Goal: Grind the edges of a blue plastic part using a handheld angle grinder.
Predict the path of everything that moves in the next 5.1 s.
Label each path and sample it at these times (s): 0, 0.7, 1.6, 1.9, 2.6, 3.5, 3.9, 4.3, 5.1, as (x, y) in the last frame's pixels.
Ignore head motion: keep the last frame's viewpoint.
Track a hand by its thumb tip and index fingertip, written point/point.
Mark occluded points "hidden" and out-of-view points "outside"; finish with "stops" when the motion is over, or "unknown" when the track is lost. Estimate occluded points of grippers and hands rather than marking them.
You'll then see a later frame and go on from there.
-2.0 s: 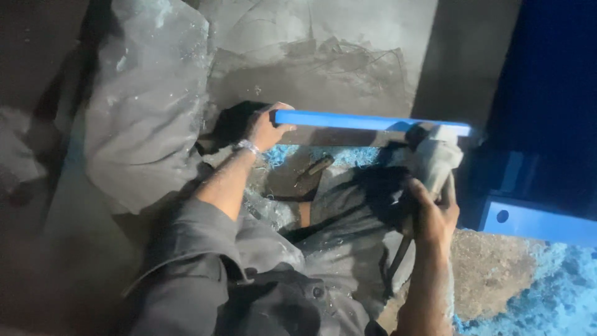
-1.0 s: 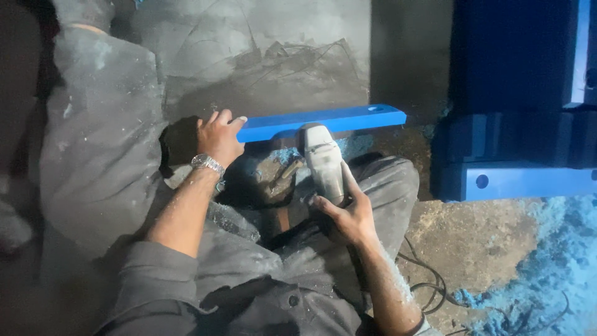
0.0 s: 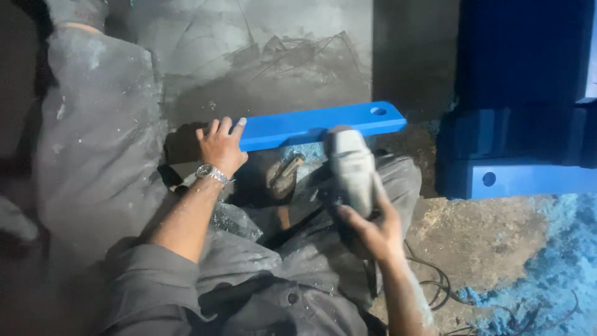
blue plastic bar with two holes: (315, 126) (314, 128) (287, 81) (259, 90) (302, 121) (289, 128) (290, 125) (286, 128) (283, 124)
handheld angle grinder: (354, 179) (352, 170) (432, 174) (400, 187) (424, 231) (325, 241) (324, 236) (343, 220) (370, 203)
left hand: (241, 152)/(243, 122) (240, 153)/(243, 122) (214, 131)/(210, 111) (212, 136)/(207, 98) (302, 176)/(301, 157) (222, 185)/(235, 175) (218, 185)/(233, 172) (220, 188)/(232, 177) (221, 176)/(231, 160)
right hand: (345, 209)/(376, 176) (341, 195)/(369, 158) (417, 196)/(445, 171) (385, 213)/(412, 177) (400, 275)/(440, 228) (336, 299)/(346, 236) (334, 291)/(340, 228) (348, 264)/(356, 211) (371, 243)/(376, 195)

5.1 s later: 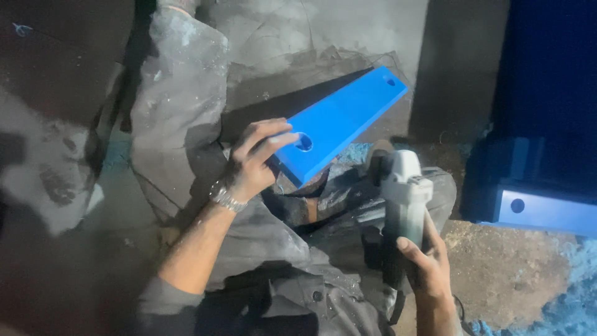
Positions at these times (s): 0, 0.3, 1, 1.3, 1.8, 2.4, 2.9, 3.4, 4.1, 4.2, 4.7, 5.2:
blue plastic bar with two holes: (342, 119) (314, 86) (326, 101) (331, 100) (330, 99) (330, 99) (334, 101) (332, 106) (337, 104) (336, 105) (346, 117) (348, 118)
handheld angle grinder: (404, 207) (429, 208) (448, 231) (443, 221) (435, 215) (415, 220) (385, 224) (432, 245) (378, 245) (405, 243) (589, 274) (538, 274)
left hand: (277, 156)/(293, 142) (275, 108)/(287, 89) (337, 140)/(343, 123) (343, 136)/(346, 115) (346, 150)/(349, 120) (341, 149)/(347, 121) (346, 146)/(348, 123) (327, 160)/(347, 127) (350, 168)/(356, 143) (348, 165)/(354, 142) (352, 174)/(354, 144) (349, 171)/(341, 143)
right hand: (401, 242)/(409, 203) (419, 248)/(431, 208) (409, 276)/(454, 232) (405, 264)/(456, 223) (397, 258)/(440, 220) (383, 270)/(426, 224) (361, 278)/(404, 219) (405, 293)/(452, 249) (371, 308)/(408, 247) (386, 303)/(424, 251) (528, 316)/(525, 276) (521, 318)/(537, 275)

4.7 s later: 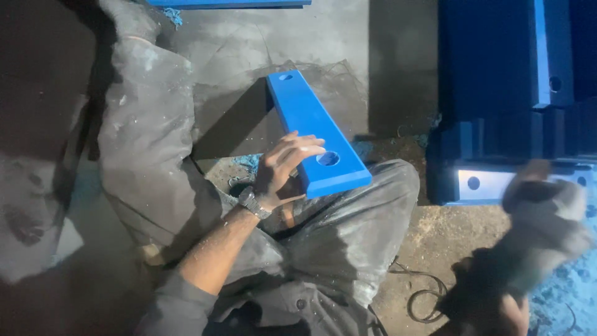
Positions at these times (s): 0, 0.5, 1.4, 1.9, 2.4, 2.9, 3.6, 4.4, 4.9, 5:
blue plastic bar with two holes: (311, 125) (313, 126) (234, 129) (273, 128) (265, 115) (282, 112) stops
handheld angle grinder: (532, 238) (498, 243) (407, 106) (408, 107) (402, 105) (402, 99) stops
small hand deburring knife: hidden hidden (302, 161) (302, 161) (302, 161) (300, 161) (362, 111) (356, 106) (351, 98) (350, 96)
left hand: (323, 177)/(321, 150) (320, 176)/(310, 150) (194, 176)/(189, 166) (214, 161)/(210, 133) (206, 121)/(180, 114) (218, 117)/(196, 100) (293, 136)/(285, 100) (293, 133)/(287, 96) (291, 129)/(286, 99) (284, 120)/(288, 95)
right hand: (490, 283)/(484, 248) (485, 286)/(493, 246) (407, 137)/(419, 110) (410, 136)/(418, 109) (391, 134)/(406, 128) (310, 173)/(291, 161) (360, 122)/(359, 114) (359, 115)/(370, 116) (348, 100)/(353, 97) (353, 101)/(362, 98)

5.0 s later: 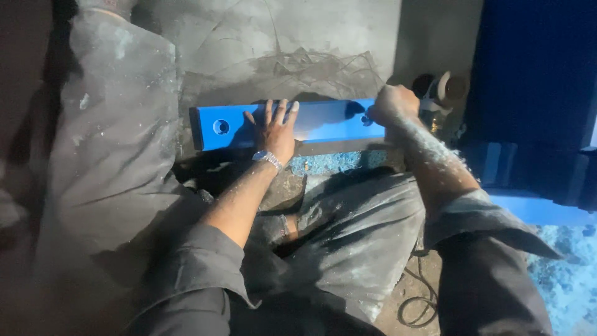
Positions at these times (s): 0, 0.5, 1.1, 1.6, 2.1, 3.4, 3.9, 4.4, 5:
blue plastic bar with two holes: (293, 123) (288, 121) (302, 123) (297, 119) (290, 120) (299, 123) (316, 139) (315, 145) (309, 131)
small hand deburring knife: (370, 114) (387, 139) (226, 139) (187, 128) (207, 126) (287, 156) hidden hidden (339, 184)
left hand: (290, 131)/(296, 103) (230, 155)/(202, 100) (230, 147)/(212, 101) (231, 144)/(220, 120) (230, 147)/(214, 106) (243, 142)/(222, 114) (266, 192)/(268, 183) (258, 178)/(260, 124) (220, 177)/(222, 104)
right hand: (373, 114)/(383, 110) (386, 134)/(393, 136) (252, 138)/(250, 126) (225, 123)/(227, 116) (238, 121)/(251, 116) (298, 152)/(298, 150) unknown

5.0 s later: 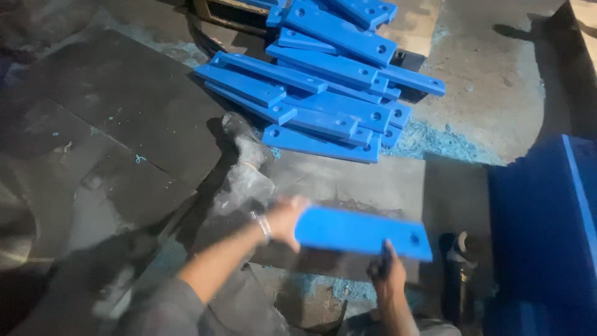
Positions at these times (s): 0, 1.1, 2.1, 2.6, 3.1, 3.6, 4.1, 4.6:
blue plastic bar with two holes: outside outside outside outside (416, 315) (357, 248) (351, 238) (361, 238)
small hand deburring knife: (381, 269) hidden hidden hidden outside (460, 268) (440, 250) (337, 279)
left hand: (295, 250)/(309, 204) (348, 287)/(347, 273) outside (418, 320)/(406, 312) (358, 279)/(353, 276) (290, 224)/(292, 225) (282, 213)/(289, 224) (287, 215)/(278, 219)
right hand: (389, 242)/(386, 244) (467, 326)/(458, 325) outside outside outside (439, 259)/(450, 266) (423, 243)/(439, 254) (336, 286)/(337, 275)

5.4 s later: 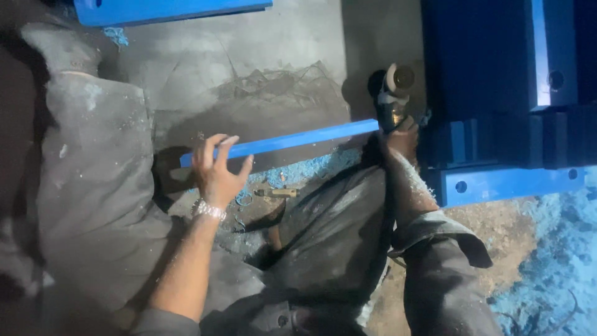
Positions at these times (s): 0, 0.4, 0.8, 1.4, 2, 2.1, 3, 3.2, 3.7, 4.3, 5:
blue plastic bar with two holes: (282, 143) (276, 141) (271, 138) (271, 129) (272, 131) (273, 132) (271, 130) (272, 130) (275, 125) stops
handheld angle grinder: (394, 107) (407, 107) (429, 127) (403, 151) (395, 147) (395, 147) (367, 151) (398, 151) (340, 150) (365, 155) (359, 145)
left hand: (247, 156)/(233, 138) (253, 158)/(246, 135) (252, 150)/(244, 136) (250, 146)/(241, 132) (239, 150)/(231, 138) (239, 150)/(231, 138) (238, 148)/(230, 136) (239, 148)/(232, 136) (235, 145)/(230, 132) stops
right hand: (377, 128)/(409, 115) (397, 125)/(411, 121) (432, 151)/(419, 141) (392, 164)/(401, 148) (384, 159)/(398, 140) (384, 159)/(398, 139) (352, 166)/(366, 146) (382, 161)/(395, 144) (328, 171)/(346, 144) (346, 171)/(358, 152) (346, 159)/(355, 144)

